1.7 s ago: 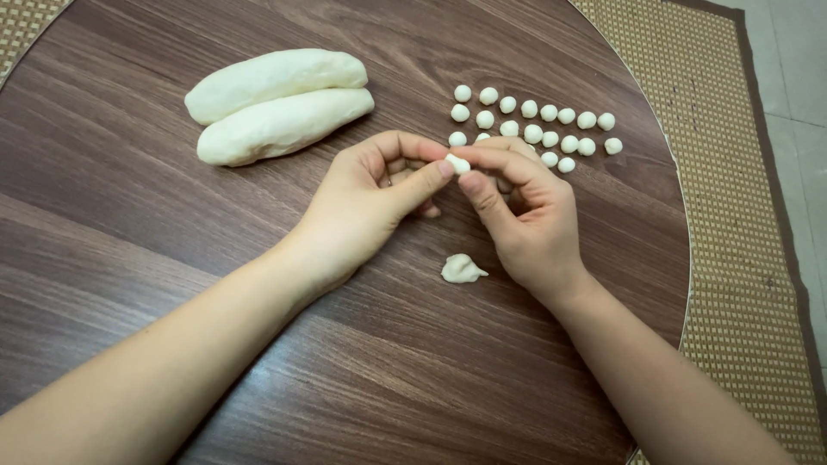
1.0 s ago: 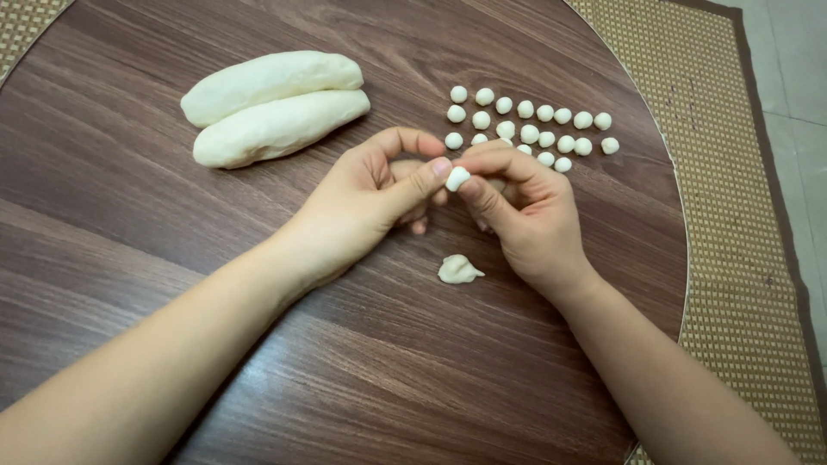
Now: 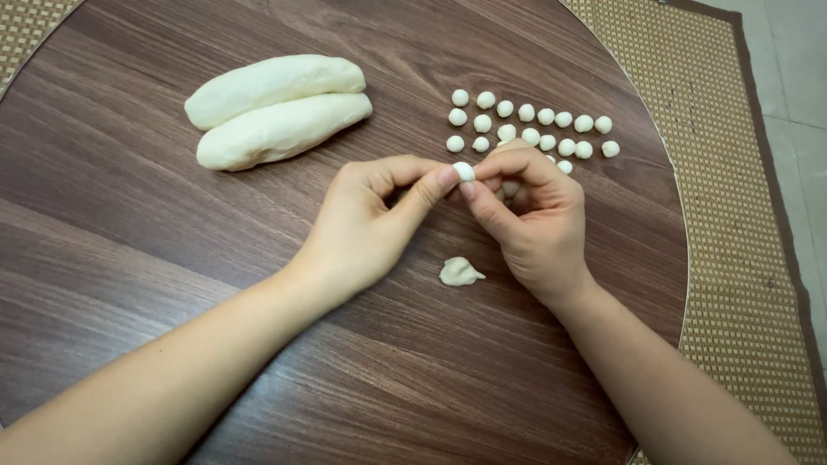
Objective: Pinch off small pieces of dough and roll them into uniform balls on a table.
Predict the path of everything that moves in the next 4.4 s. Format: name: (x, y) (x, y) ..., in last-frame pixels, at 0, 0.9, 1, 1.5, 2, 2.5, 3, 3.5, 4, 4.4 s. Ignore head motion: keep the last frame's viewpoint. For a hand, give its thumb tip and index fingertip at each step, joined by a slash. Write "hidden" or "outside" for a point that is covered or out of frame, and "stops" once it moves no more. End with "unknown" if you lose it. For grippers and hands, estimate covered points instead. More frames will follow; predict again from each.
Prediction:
small white dough ball: (464, 172) (453, 173) (454, 174) (471, 175) (556, 147) (600, 156) (577, 163) stops
white dough piece: (459, 273) (459, 273) (459, 273) (459, 273) (459, 273) (459, 273) (469, 190) (451, 166) (452, 162) (465, 171)
left hand: (450, 180)/(462, 179) (453, 188)/(469, 180) (454, 190)/(471, 177) (455, 188)/(466, 192) (461, 207)/(481, 179) (472, 277)/(488, 238) (468, 205)/(480, 182) (457, 177)/(461, 155) (444, 163)/(443, 103) (451, 169)/(463, 170)
right hand: (469, 189)/(472, 181) (462, 192)/(466, 155) (463, 185)/(455, 161) (473, 192)/(462, 158) (543, 151)/(546, 143) (596, 164)/(598, 150) (574, 173)/(579, 165) (573, 166)/(571, 166) (446, 189)/(442, 143) (452, 180)/(448, 160)

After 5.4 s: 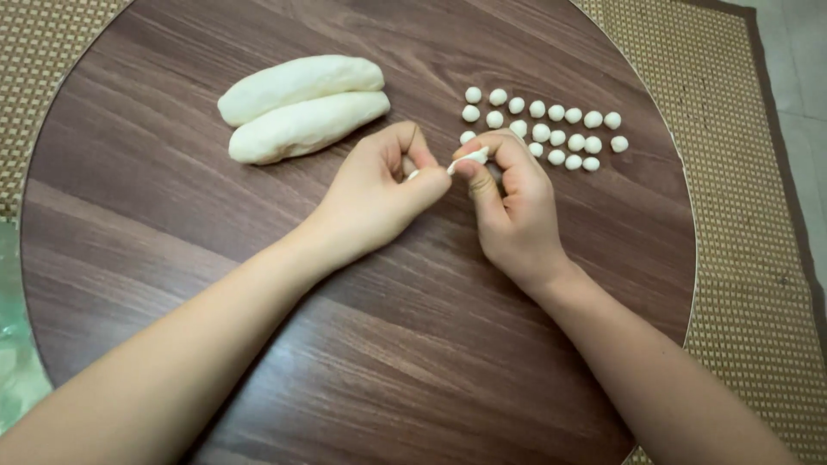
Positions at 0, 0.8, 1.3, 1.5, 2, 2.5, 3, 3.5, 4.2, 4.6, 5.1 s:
white dough piece: (472, 158) (456, 144) (449, 152) (439, 153) (446, 145) (445, 157) (453, 145) (445, 146) (447, 143) (445, 144) (444, 155)
left hand: (445, 178)/(426, 179) (438, 161)/(437, 175) (437, 147)/(440, 147) (428, 148)/(431, 149) (431, 145)/(438, 135) (432, 139)/(440, 115) (440, 145)/(450, 151) (431, 141)/(440, 121) (437, 145)/(440, 140) (430, 141)/(438, 135) (432, 140)/(442, 120)
right hand: (459, 162)/(462, 158) (455, 165)/(464, 152) (452, 170)/(438, 126) (443, 177)/(442, 124) (452, 163)/(450, 137) (448, 176)/(442, 133) (451, 161)/(451, 156) (458, 159)/(448, 150) (455, 158)/(445, 147) (457, 156)/(444, 144) (451, 162)/(430, 150)

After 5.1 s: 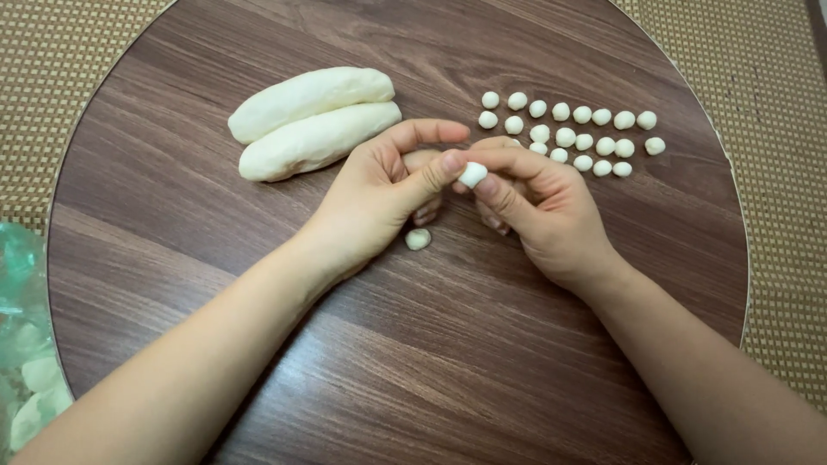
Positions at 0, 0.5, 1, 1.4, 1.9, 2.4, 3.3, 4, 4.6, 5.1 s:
white dough piece: (473, 174) (470, 156) (469, 156) (476, 160) (468, 161) (453, 150) (484, 167) (515, 151) (675, 153) (670, 161)
small white dough piece: (417, 238) (417, 238) (417, 238) (417, 238) (417, 238) (417, 238) (417, 238) hidden hidden (461, 231)
left hand: (459, 160)/(470, 136) (469, 172)/(468, 145) (461, 171)/(463, 147) (464, 173)/(478, 175) (472, 179)/(484, 164) (457, 164)/(478, 172) (470, 172)/(484, 174) (469, 168)/(483, 142) (495, 257)/(458, 205) (465, 240)/(462, 210)
right hand: (481, 181)/(457, 169) (485, 171)/(468, 157) (482, 172)/(470, 161) (485, 176)/(489, 162) (481, 183)/(481, 177) (488, 177)/(485, 149) (492, 177)/(484, 155) (511, 158)/(516, 146) (678, 160)/(686, 146) (684, 175)/(679, 143)

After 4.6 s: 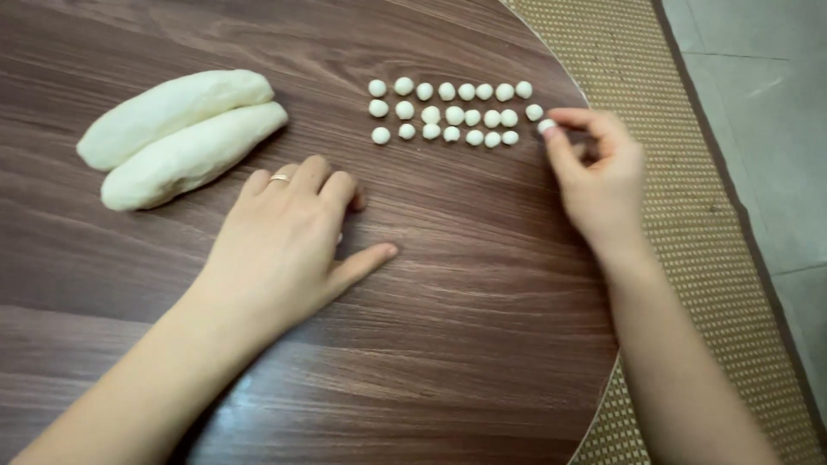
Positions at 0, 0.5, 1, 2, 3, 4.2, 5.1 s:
small white dough piece: hidden (349, 233) (375, 178) (362, 165) (442, 115) (390, 155) (368, 167)
tiny white dough scrap: hidden hidden hidden hidden (353, 175) (371, 242) (371, 242)
left hand: (388, 253)/(344, 206) (355, 240)/(349, 210) (380, 183)/(379, 153) (358, 163)/(376, 162) (360, 180)/(363, 185) (387, 207)/(380, 196) (358, 170)/(367, 170)
right hand: (550, 133)/(555, 119) (556, 147)/(548, 117) (464, 164)/(452, 150) (363, 220)/(360, 126) (439, 118)/(441, 131) (406, 163)/(399, 145) (384, 180)/(374, 159)

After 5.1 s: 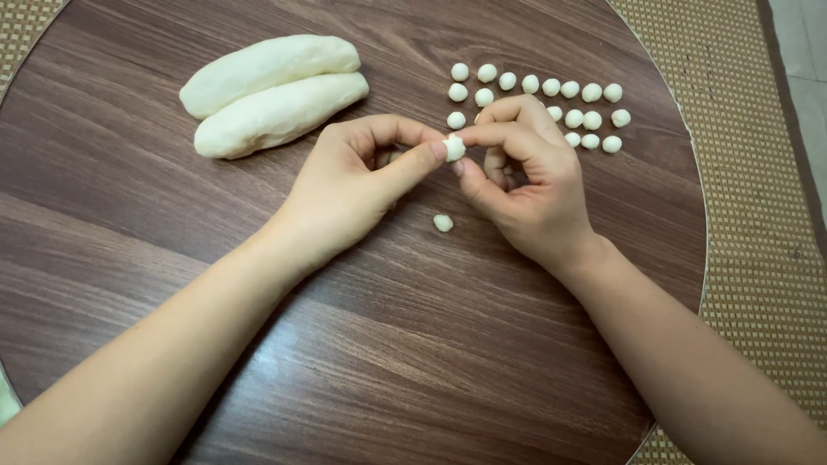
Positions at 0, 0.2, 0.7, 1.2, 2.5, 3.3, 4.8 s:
small white dough piece: (454, 149) (453, 148) (451, 145) (443, 174) (454, 153) (454, 143) (451, 136)
left hand: (443, 151)/(446, 153) (440, 148)/(444, 158) (435, 141)/(444, 140) (443, 149)/(439, 124) (439, 145)/(454, 105) (449, 155)/(452, 135) (441, 150)/(449, 122)
right hand: (459, 166)/(456, 142) (463, 164)/(462, 122) (461, 164)/(461, 154) (442, 186)/(445, 152) (466, 162)/(457, 143) (473, 154)/(464, 142) (471, 149)/(458, 142)

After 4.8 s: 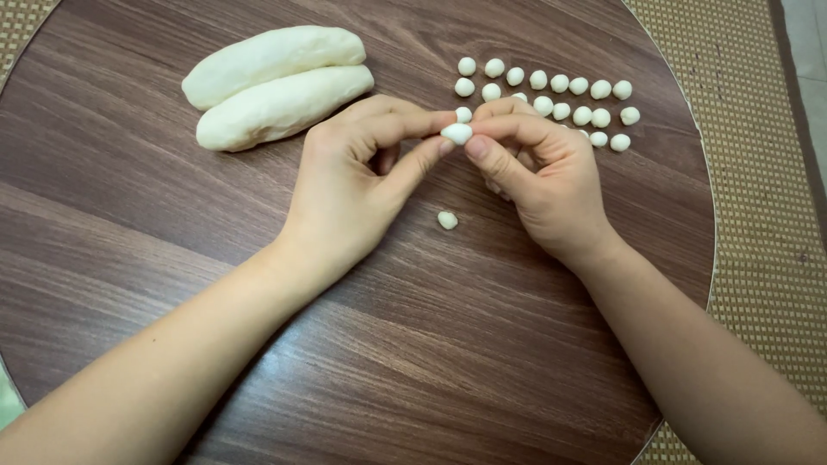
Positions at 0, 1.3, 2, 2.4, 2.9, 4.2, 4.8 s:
small white dough piece: (456, 133) (459, 147) (441, 137) (460, 144) (463, 161) (492, 125) (466, 142)
left hand: (446, 146)/(454, 118) (465, 173)/(485, 169) (446, 153)/(464, 160) (446, 159)/(474, 154) (449, 162)/(461, 179) (452, 230)/(461, 200) (447, 239)/(442, 216)
right hand: (476, 146)/(463, 139) (467, 163)/(475, 152) (469, 156)/(470, 141) (463, 155)/(467, 140) (448, 185)/(449, 145) (511, 120)/(513, 104) (474, 147)/(467, 129)

